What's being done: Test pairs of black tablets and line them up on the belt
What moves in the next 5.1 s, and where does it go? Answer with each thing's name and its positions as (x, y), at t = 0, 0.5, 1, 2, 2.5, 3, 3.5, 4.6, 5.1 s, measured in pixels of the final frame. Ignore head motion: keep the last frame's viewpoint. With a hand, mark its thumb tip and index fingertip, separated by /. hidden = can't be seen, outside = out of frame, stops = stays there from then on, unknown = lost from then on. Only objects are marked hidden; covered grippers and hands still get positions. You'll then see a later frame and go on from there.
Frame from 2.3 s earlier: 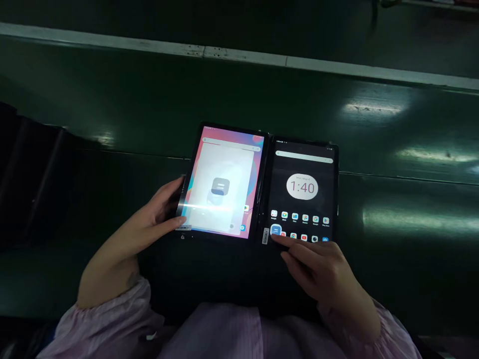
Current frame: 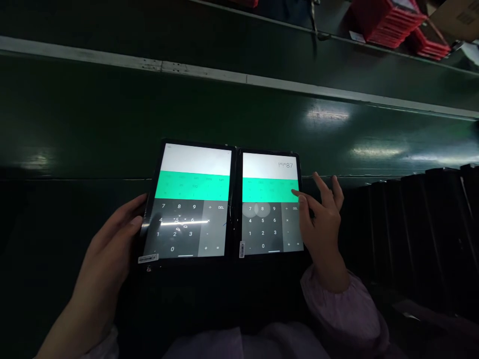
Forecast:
left hand: (147, 211)/(146, 195) (143, 203)/(145, 188) (152, 202)/(159, 182) (164, 198)/(157, 175) (157, 199)/(156, 176) (149, 192)/(149, 174) (161, 166)/(156, 145) (157, 165)/(157, 145) (155, 168)/(157, 145)
right hand: (301, 197)/(288, 193) (294, 198)/(282, 191) (213, 199)/(208, 185) (202, 205)/(191, 198) (219, 190)/(212, 185) (256, 170)/(249, 174) (274, 161)/(265, 167) (252, 183)/(240, 185) (262, 173)/(259, 189)

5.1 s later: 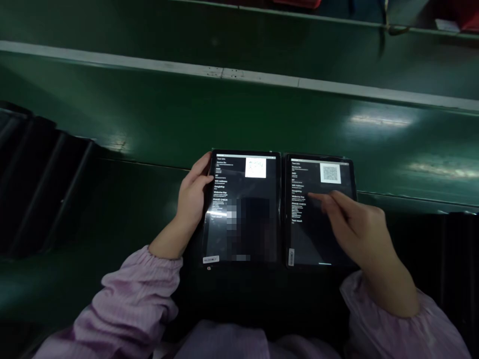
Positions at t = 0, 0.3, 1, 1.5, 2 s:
left hand: (213, 176)/(216, 154) (214, 176)/(217, 153) (215, 167)/(214, 148) (216, 162)/(215, 147) (216, 174)/(214, 144)
right hand: (321, 196)/(310, 209) (330, 191)/(312, 198) (335, 176)/(321, 188) (340, 185)/(331, 209) (328, 190)/(319, 210)

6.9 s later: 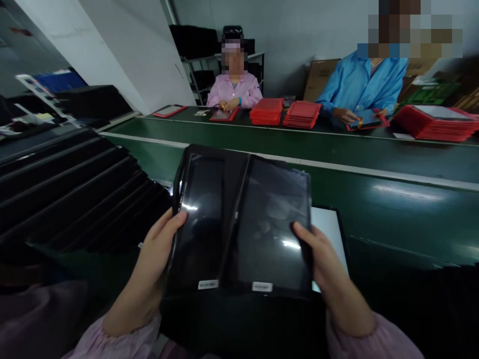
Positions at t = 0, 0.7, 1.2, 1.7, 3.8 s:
black tablet with white label: (271, 227) (336, 258) (334, 264) (323, 259) (316, 251)
black tablet with white label: (206, 221) (239, 240) (241, 243) (250, 230) (250, 229)
left hand: (186, 210)/(186, 204) (231, 218)/(230, 222) (225, 216)/(221, 214) (233, 205)/(228, 199) (243, 217)/(236, 199)
right hand: (291, 221)/(290, 221) (354, 238)/(356, 228) (356, 244)/(356, 245) (349, 237)/(345, 230) (354, 259)/(353, 281)

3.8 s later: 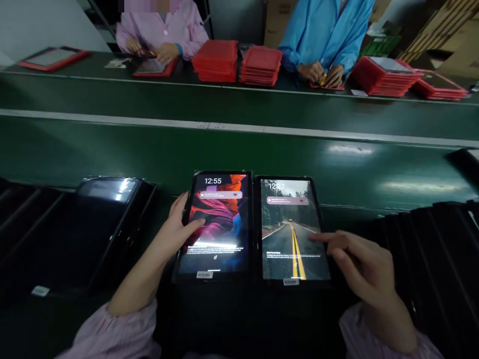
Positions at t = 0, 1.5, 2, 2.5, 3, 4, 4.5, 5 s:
left hand: (203, 209)/(193, 186) (197, 239)/(168, 208) (187, 244)/(172, 215) (185, 250)/(170, 216) (186, 256)/(178, 220) (184, 253)/(175, 221) (176, 220)/(180, 211) (179, 208)/(178, 203)
right hand: (329, 242)/(327, 261) (303, 275)/(285, 275) (299, 284)/(289, 297) (298, 275)/(286, 274) (280, 287)/(267, 287) (271, 282)/(261, 291) (311, 221)/(311, 241) (305, 220)/(298, 229)

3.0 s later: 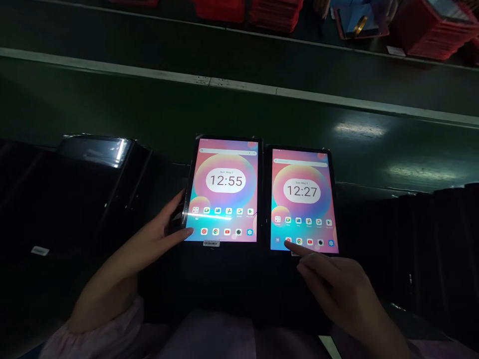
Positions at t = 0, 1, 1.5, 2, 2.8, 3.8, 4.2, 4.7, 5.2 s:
left hand: (196, 224)/(184, 189) (192, 221)/(180, 190) (182, 187)/(185, 180) (184, 174)/(183, 171) (177, 179)/(184, 179) (172, 161)/(182, 158) (176, 169)/(194, 164) (183, 179)/(193, 163) (198, 186)/(193, 161)
right hand: (302, 259)/(283, 258) (291, 254)/(277, 261) (339, 194)/(331, 216) (330, 194)/(316, 204) (301, 213)/(282, 202) (331, 185)/(315, 204) (241, 186)/(234, 177) (244, 175)/(242, 191) (216, 194)/(208, 192)

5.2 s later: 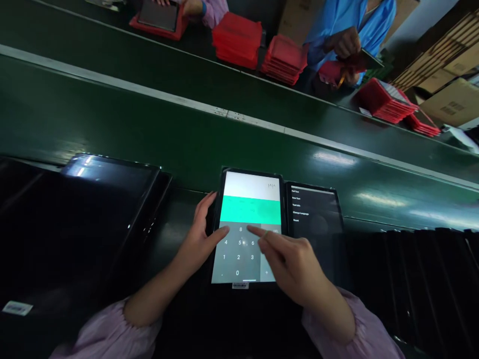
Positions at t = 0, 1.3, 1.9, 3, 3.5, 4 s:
left hand: (227, 221)/(215, 192) (220, 196)/(219, 179) (237, 185)/(231, 166) (224, 180)/(227, 168) (242, 193)/(225, 166) (232, 182)/(230, 169)
right hand: (256, 236)/(241, 230) (324, 209)/(307, 217) (362, 212)/(338, 215) (310, 231)/(291, 224) (343, 207)/(331, 217) (343, 203)/(332, 217)

